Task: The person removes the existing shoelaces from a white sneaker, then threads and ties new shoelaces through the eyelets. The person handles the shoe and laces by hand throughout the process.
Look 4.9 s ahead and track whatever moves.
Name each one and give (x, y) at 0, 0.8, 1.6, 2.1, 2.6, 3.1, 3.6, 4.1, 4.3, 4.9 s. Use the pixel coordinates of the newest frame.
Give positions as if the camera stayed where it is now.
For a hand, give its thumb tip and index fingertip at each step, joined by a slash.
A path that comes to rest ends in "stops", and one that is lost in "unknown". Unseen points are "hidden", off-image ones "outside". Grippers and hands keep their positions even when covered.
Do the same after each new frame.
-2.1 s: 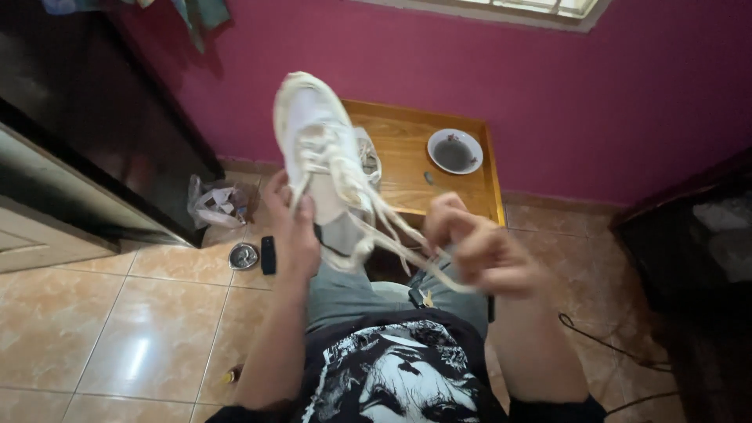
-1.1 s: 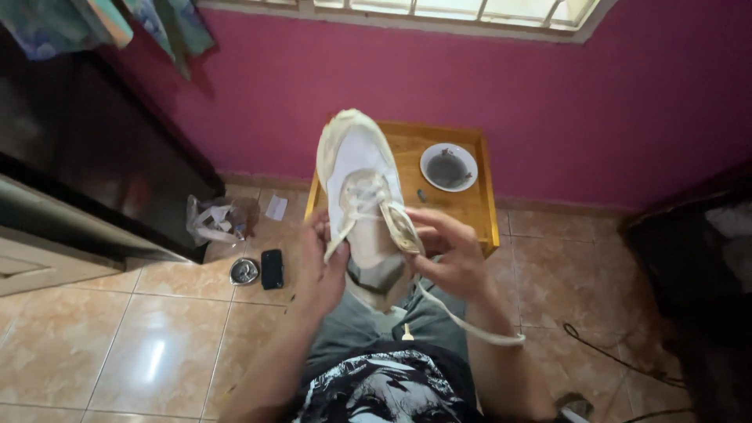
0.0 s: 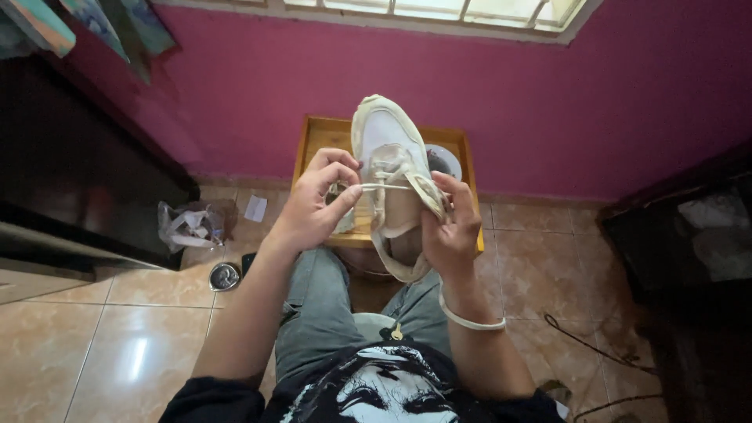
white sneaker: (396, 188) (361, 168) (422, 141) (379, 154) (342, 157) (330, 153) (332, 160) (333, 153) (332, 160) (344, 151)
white shoelace: (382, 186) (346, 166) (341, 137) (377, 151) (347, 154) (346, 155) (338, 162) (343, 151) (346, 173) (353, 153)
left hand: (362, 193)/(358, 191) (273, 165)/(277, 148) (282, 140)/(277, 137) (395, 219)/(328, 144) (343, 195)/(299, 153) (336, 186)/(301, 145) (310, 180)/(297, 156) (335, 182)/(302, 150) (329, 178)/(303, 151) (346, 184)/(317, 150)
right hand: (427, 201)/(431, 177) (396, 176)/(397, 154) (453, 152)/(457, 135) (416, 173)/(423, 150) (359, 218)/(374, 162) (343, 158)/(344, 155) (349, 162)/(349, 162) (344, 166)/(337, 162) (358, 192)/(364, 190) (347, 181)/(354, 168)

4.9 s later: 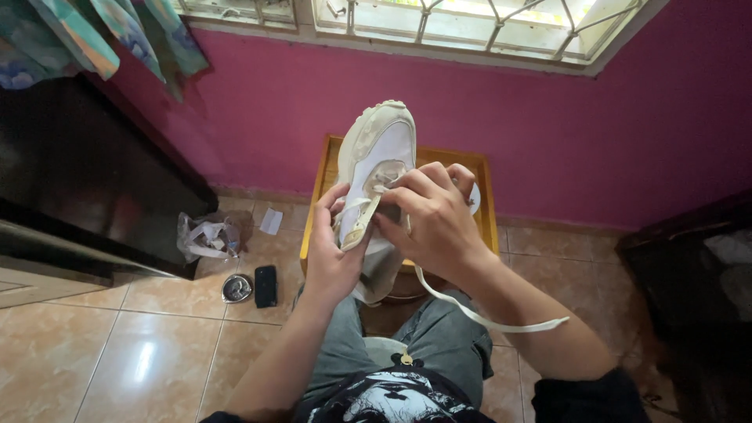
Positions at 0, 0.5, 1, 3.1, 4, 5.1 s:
white sneaker: (374, 188) (364, 189) (367, 186) (343, 241) (301, 249) (386, 307)
white shoelace: (383, 190) (397, 218) (381, 193) (347, 248) (365, 318) (388, 298)
left hand: (375, 223)/(346, 185) (361, 204)/(336, 176) (375, 220)/(339, 183) (335, 270)/(299, 230) (283, 274)/(244, 242) (372, 345)/(352, 301)
right hand: (375, 218)/(383, 206) (389, 242)/(403, 232) (368, 224)/(377, 218) outside (399, 412)/(417, 404) (396, 334)/(419, 296)

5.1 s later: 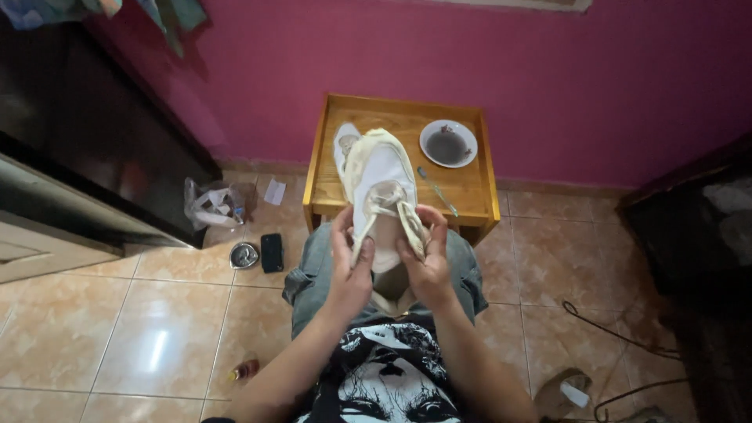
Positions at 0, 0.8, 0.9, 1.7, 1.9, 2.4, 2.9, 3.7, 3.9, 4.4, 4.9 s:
white sneaker: (384, 214) (393, 235) (394, 237) (394, 239) (406, 234) (398, 235) (429, 222) (424, 224) (413, 228) (386, 236) (380, 258)
white shoelace: (385, 204) (399, 217) (399, 219) (395, 219) (383, 222) (397, 219) (370, 212) (379, 247) (357, 264) (386, 217) (381, 250)
left hand: (371, 240)/(351, 208) (397, 233)/(393, 229) (399, 232)/(394, 233) (393, 233)/(386, 228) (355, 217)/(357, 214) (397, 250)/(390, 230) (304, 206)/(297, 205) (350, 213)/(358, 216) (328, 188)/(306, 165) (379, 262)/(354, 218) (373, 291)/(355, 246)
right hand: (395, 242)/(416, 207) (404, 252)/(417, 224) (413, 248)/(425, 224) (403, 253)/(420, 222) (430, 242)/(441, 214) (409, 253)/(427, 219) (454, 227)/(464, 208) (451, 233)/(462, 206) (434, 238)/(448, 207) (410, 259)/(421, 222) (391, 273)/(392, 247)

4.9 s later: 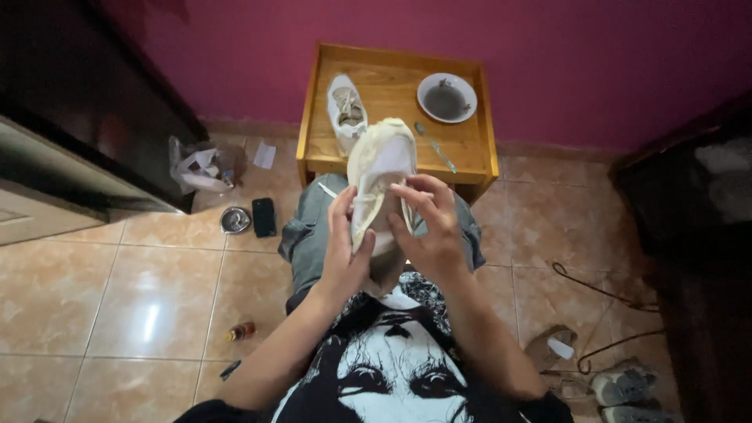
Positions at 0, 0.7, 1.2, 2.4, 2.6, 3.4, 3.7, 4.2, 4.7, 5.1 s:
white sneaker: (381, 200) (387, 215) (391, 224) (377, 207) (378, 203) (371, 206) (358, 197) (379, 212) (371, 202) (345, 192)
white shoelace: (382, 190) (390, 203) (391, 204) (383, 197) (380, 198) (380, 218) (377, 218) (371, 211) (370, 212) (368, 206)
left hand: (374, 233)/(354, 189) (378, 233)/(365, 198) (381, 226)/(372, 198) (367, 222)/(346, 186) (377, 227)/(349, 186) (355, 218)/(339, 188) (354, 217)/(320, 182) (370, 229)/(342, 190) (364, 228)/(324, 185) (324, 201)/(302, 176)
right hand: (391, 215)/(393, 186) (410, 207)/(412, 204) (399, 228)/(410, 224) (390, 240)/(402, 229) (386, 228)/(397, 218) (396, 264)/(409, 268) (397, 235)/(402, 221) (396, 237)/(406, 242) (382, 232)/(393, 213) (393, 300)/(402, 300)

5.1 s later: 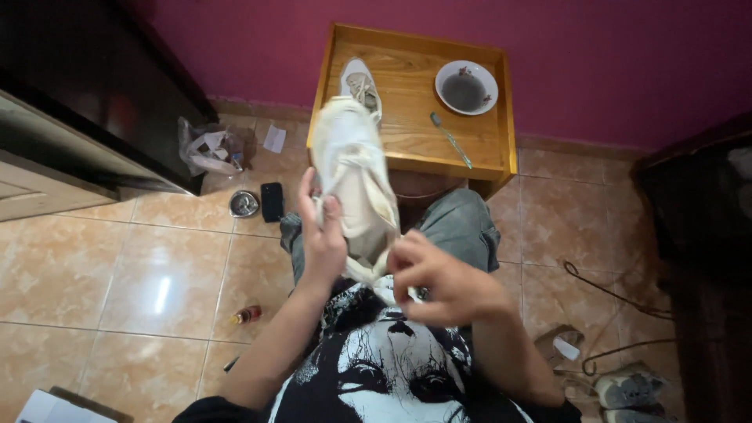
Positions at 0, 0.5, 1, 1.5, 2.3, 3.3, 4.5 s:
white sneaker: (355, 188) (371, 196) (374, 198) (388, 195) (395, 196) (442, 175) (444, 170)
white shoelace: (378, 206) (388, 184) (394, 179) (392, 167) (406, 169) (416, 142) (338, 165)
left hand: (332, 198)/(311, 168) (350, 228)/(329, 183) (378, 234)/(336, 182) (386, 183)/(377, 179) (398, 179)/(395, 176) (371, 130)/(366, 132) (300, 152)/(301, 106)
right hand: (399, 306)/(409, 307) (406, 229)/(413, 193) (407, 216)/(407, 173) (407, 218)/(418, 167) (424, 211)/(423, 167) (480, 195)/(489, 153) (477, 199)/(490, 153)

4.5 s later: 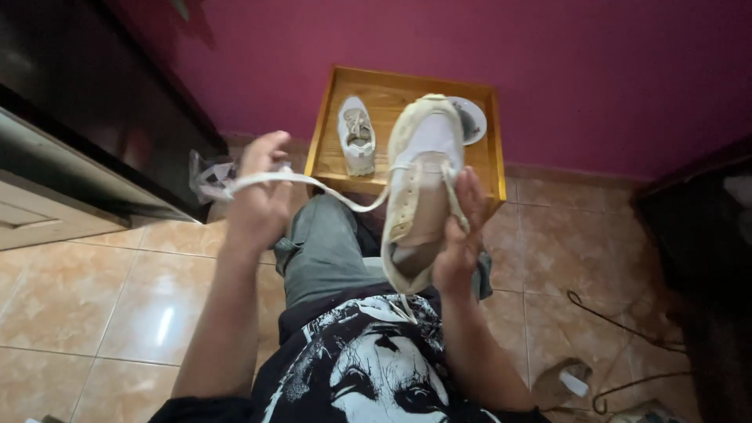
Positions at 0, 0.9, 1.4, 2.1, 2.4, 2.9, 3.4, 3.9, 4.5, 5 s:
white sneaker: (421, 192) (426, 194) (378, 202) (372, 209) (377, 221) (382, 213) (372, 198) (384, 208) (380, 192) (360, 179)
white shoelace: (323, 188) (356, 207) (380, 180) (373, 183) (380, 189) (378, 184) (371, 178) (380, 184) (376, 166) (352, 158)
left hand: (288, 176)/(288, 135) (344, 246)/(339, 243) (386, 228)/(341, 167) (361, 223)/(342, 166) (364, 225)/(359, 172) (365, 221)/(356, 174) (358, 217)/(342, 165) (370, 222)/(350, 170) (370, 227)/(348, 177) (350, 222)/(338, 172)
right hand: (453, 219)/(462, 175) (455, 214)/(468, 174) (400, 228)/(406, 186) (390, 197)/(394, 193) (389, 214)/(401, 206) (390, 216)/(401, 202) (376, 204)/(390, 192) (397, 219)/(407, 209) (395, 189)/(402, 189) (365, 188)/(382, 171)

